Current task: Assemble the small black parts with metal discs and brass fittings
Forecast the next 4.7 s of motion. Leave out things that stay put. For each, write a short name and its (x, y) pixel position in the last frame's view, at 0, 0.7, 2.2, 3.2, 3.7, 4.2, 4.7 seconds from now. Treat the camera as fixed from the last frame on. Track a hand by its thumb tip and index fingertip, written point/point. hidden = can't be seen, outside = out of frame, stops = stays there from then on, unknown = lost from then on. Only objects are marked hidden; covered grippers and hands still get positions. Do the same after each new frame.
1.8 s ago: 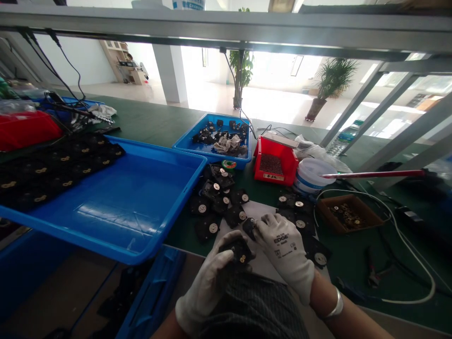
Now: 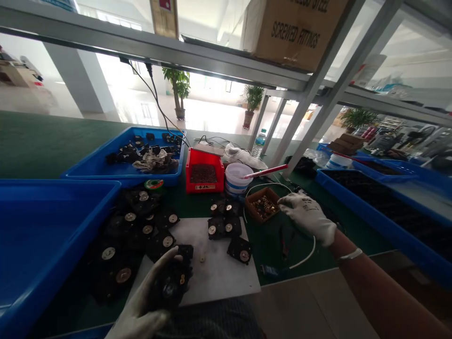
black plastic housing: (172, 282) (167, 281) (154, 324) (153, 303) (155, 297) (157, 290) (159, 289)
left hand: (169, 300)/(172, 252) (166, 295)/(168, 252) (158, 332)/(142, 299) (165, 309)/(158, 288) (155, 320)/(145, 295) (161, 307)/(159, 310) (165, 304)/(160, 307)
right hand: (280, 204)/(279, 204) (264, 204)/(265, 201) (167, 300)/(171, 275) (169, 283)/(175, 269) (172, 277)/(178, 266) (169, 280)/(179, 271) (172, 278)/(181, 272)

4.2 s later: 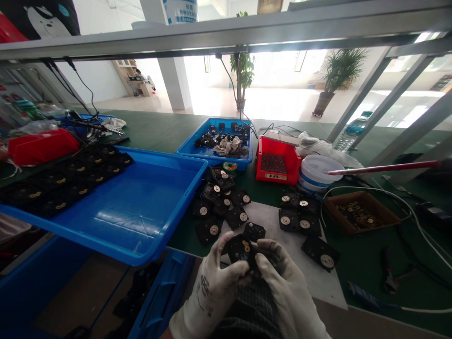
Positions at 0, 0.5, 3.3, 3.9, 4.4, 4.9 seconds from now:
black plastic housing: (242, 253) (242, 253) (239, 236) (233, 242) (237, 247) (235, 252)
red-handled grease brush: (381, 169) (381, 169) hidden (431, 179) (375, 174) (375, 174)
small brass fitting: (246, 246) (246, 246) (242, 232) (237, 233) (240, 239) (238, 243)
left hand: (244, 268)/(242, 269) (247, 267)/(242, 267) (244, 243)/(224, 221) (238, 252)/(210, 224) (238, 260)/(212, 229) (238, 263)/(212, 230)

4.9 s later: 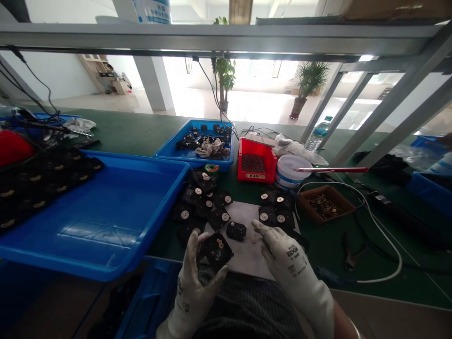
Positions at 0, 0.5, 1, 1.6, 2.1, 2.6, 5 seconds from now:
black plastic housing: (216, 251) (212, 252) (208, 253) (219, 267) (222, 274) (235, 285) hidden
small black cover plate: (236, 231) (236, 231) (227, 237) (241, 256) (244, 263) (241, 277) hidden
left hand: (220, 263)/(192, 232) (215, 262)/(189, 233) (212, 264)/(184, 235) (227, 288)/(202, 239) (232, 305)/(211, 239) (232, 315)/(220, 242) unknown
right hand: (265, 239)/(251, 223) (254, 231)/(236, 214) (241, 241)/(230, 214) (236, 246)/(231, 225) (237, 252)/(233, 230) (240, 268)/(228, 257) unknown

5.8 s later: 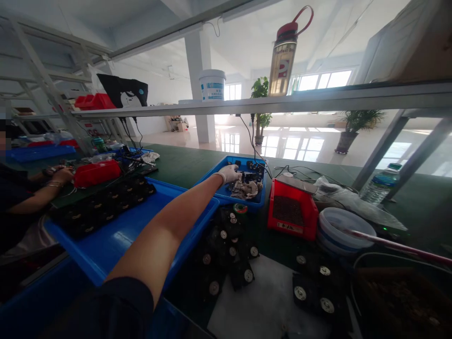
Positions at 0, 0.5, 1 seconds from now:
left hand: (247, 175)/(245, 172) outside/(286, 316) outside

